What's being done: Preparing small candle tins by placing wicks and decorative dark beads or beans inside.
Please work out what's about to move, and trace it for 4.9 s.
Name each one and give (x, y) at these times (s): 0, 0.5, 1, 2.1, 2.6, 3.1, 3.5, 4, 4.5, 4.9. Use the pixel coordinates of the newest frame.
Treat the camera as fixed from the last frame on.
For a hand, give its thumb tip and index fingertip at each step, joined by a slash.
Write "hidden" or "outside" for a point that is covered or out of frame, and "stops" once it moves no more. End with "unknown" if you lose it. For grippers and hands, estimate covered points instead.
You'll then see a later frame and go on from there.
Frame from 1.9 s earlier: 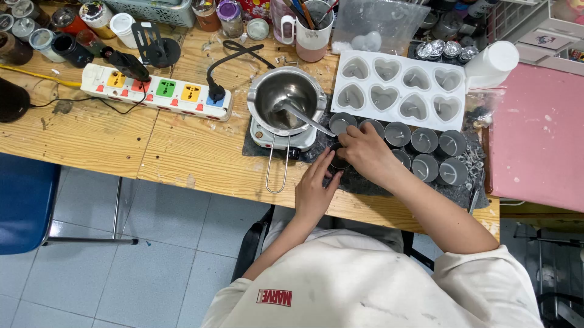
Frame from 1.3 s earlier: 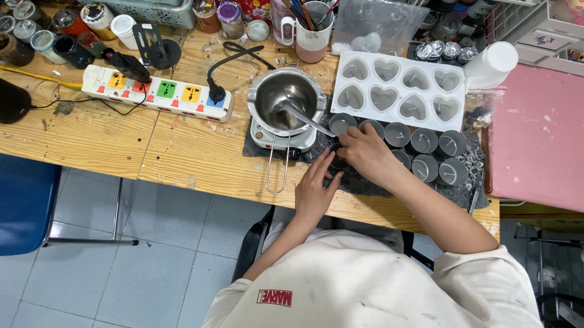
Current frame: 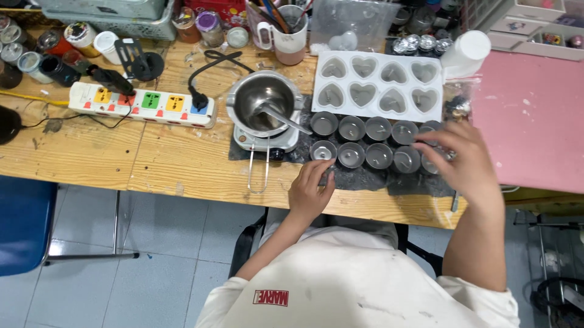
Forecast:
short candle wick: hidden hidden hidden hidden (476, 143) (474, 148) (472, 152) (471, 156) (455, 167) (401, 180)
left hand: (333, 175)/(333, 162) (431, 157)/(440, 149) (441, 127)/(440, 131) (471, 142)/(470, 139) (478, 134)/(482, 128) (469, 139)/(466, 136) (470, 140)/(471, 135) (476, 159)/(473, 154) (454, 166)/(454, 162) (397, 183)/(398, 174)
right hand: (417, 151)/(419, 139) (463, 166)/(467, 157) (452, 156)/(456, 147) (468, 152)/(472, 149) (474, 153)/(479, 148) (493, 151)/(492, 147) (492, 149)/(495, 144) (475, 160)/(478, 156) (451, 173)/(463, 167) (402, 185)/(405, 176)

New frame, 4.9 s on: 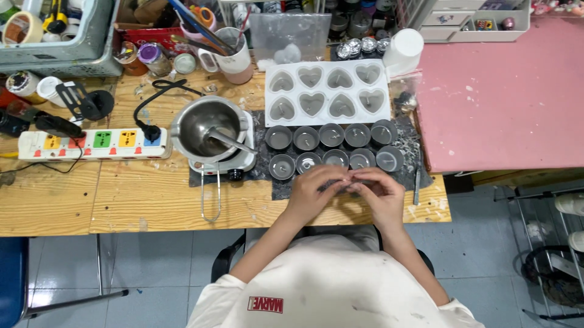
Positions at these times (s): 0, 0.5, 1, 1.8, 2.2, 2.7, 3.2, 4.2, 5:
short candle wick: (351, 180) (331, 189) (321, 188) (282, 135) hidden hidden hidden hidden (281, 137)
left hand: (346, 184)/(346, 176) (330, 194)/(331, 186) (321, 193)/(321, 185) (295, 178)/(284, 158) (293, 175)/(286, 159) (292, 174)/(285, 158) (292, 174)/(286, 158) (295, 173)/(282, 154) (296, 176)/(286, 158)
right hand: (356, 185)/(356, 175) (337, 190)/(339, 185) (328, 192)/(329, 185) (290, 137)/(292, 131) (285, 135)/(286, 129) (287, 137)/(290, 132) (287, 136)/(288, 131) (289, 137)/(286, 134) (347, 122)/(346, 114)

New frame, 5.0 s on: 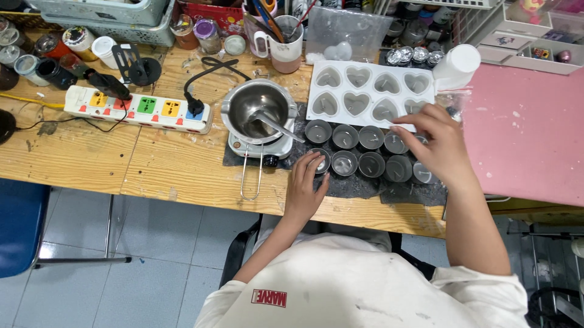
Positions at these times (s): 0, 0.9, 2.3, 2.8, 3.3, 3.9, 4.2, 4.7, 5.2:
small clear zip bag of beads: (455, 103) (455, 103) (419, 192) (385, 208) (374, 213) (382, 214) (389, 203) (405, 145) (403, 131)
left hand: (328, 176)/(322, 157) (381, 175)/(384, 162) (413, 196)/(412, 200) (387, 210)/(378, 213) (379, 221)/(359, 216) (387, 213)/(374, 218) (396, 211)/(391, 208) (399, 149)/(378, 156) (381, 119)/(388, 112)
right hand: (395, 131)/(396, 122) (465, 164)/(472, 161) (413, 199)/(428, 204) (382, 234)/(387, 205) (368, 227)/(371, 225) (378, 221)/(372, 217) (385, 215)/(380, 211) (414, 145)/(413, 155) (429, 125)/(444, 128)

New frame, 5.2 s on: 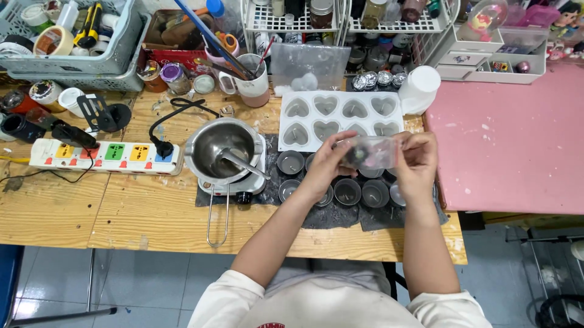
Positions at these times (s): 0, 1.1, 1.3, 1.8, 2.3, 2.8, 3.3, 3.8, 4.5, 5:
small clear zip bag of beads: (369, 152) (339, 116) (337, 115) (337, 114) (355, 125) (357, 127) (358, 127) (367, 135) (378, 151) (360, 121)
pink bead: hidden (400, 120) (376, 121) (381, 119) (428, 168) (400, 179) (400, 178) (405, 185) stops
left hand: (347, 142)/(355, 134) (331, 119)/(334, 117) (325, 116)/(331, 118) (324, 117)/(326, 117) (341, 124)/(343, 128) (345, 125)/(346, 130) (347, 126)/(347, 130) (345, 128)/(353, 133) (361, 145)/(364, 138) (337, 121)/(344, 121)
right hand: (394, 144)/(408, 146) (399, 123)/(402, 116) (374, 121)/(377, 115) (380, 124)/(381, 115) (428, 171)/(430, 162) (402, 185)/(401, 174) (401, 180)/(405, 172) (426, 156)/(428, 148) (379, 156)/(378, 144) (421, 130)/(430, 128)

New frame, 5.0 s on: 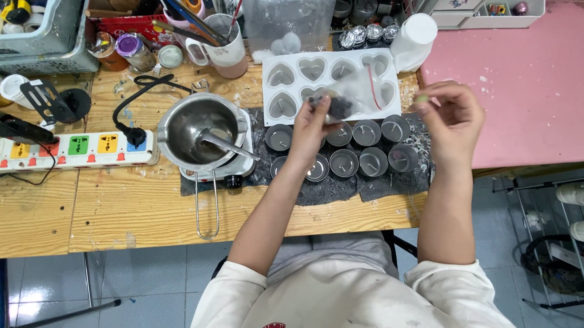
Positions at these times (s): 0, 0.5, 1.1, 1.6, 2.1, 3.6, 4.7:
small clear zip bag of beads: (349, 96) (343, 100) (337, 215) (340, 217) (339, 196) (323, 191) (365, 181)
yellow-green bead: (422, 100) (433, 130) (422, 178) (412, 172) (411, 173) (370, 165) (370, 165)
left hand: (323, 98)/(331, 97) (320, 98)/(327, 100) (320, 198)/(322, 196) (325, 198)/(327, 196) (319, 176)/(320, 173) (303, 175)/(305, 172) (352, 183)/(346, 170)
right hand: (418, 101)/(428, 99) (436, 126)/(436, 124) (417, 180)/(427, 179) (410, 175)/(420, 174) (409, 175)/(417, 171) (388, 167)/(383, 158) (375, 194)/(365, 174)

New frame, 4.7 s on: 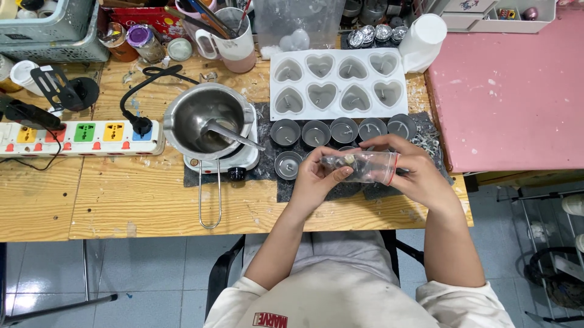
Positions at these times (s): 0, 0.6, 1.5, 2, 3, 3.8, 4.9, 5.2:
small clear zip bag of beads: (361, 167) (357, 166) (357, 169) (347, 158) (309, 185) (298, 201) (316, 203) (321, 198)
black bead: hidden hidden hidden (413, 148) (430, 165) (409, 146) (445, 139) (451, 143)
left hand: (348, 169)/(343, 157) (345, 164)/(337, 161) (338, 159)/(338, 159) (321, 149)/(328, 151) (290, 172)/(298, 167) (281, 180)/(290, 180) (303, 182)/(308, 180) (305, 177)/(310, 179)
right hand: (370, 179)/(361, 159) (361, 177)/(358, 161) (354, 187)/(350, 170) (428, 146)/(424, 144) (434, 168)/(444, 161) (412, 155)/(418, 145) (439, 145)/(453, 134) (444, 145)/(446, 142)

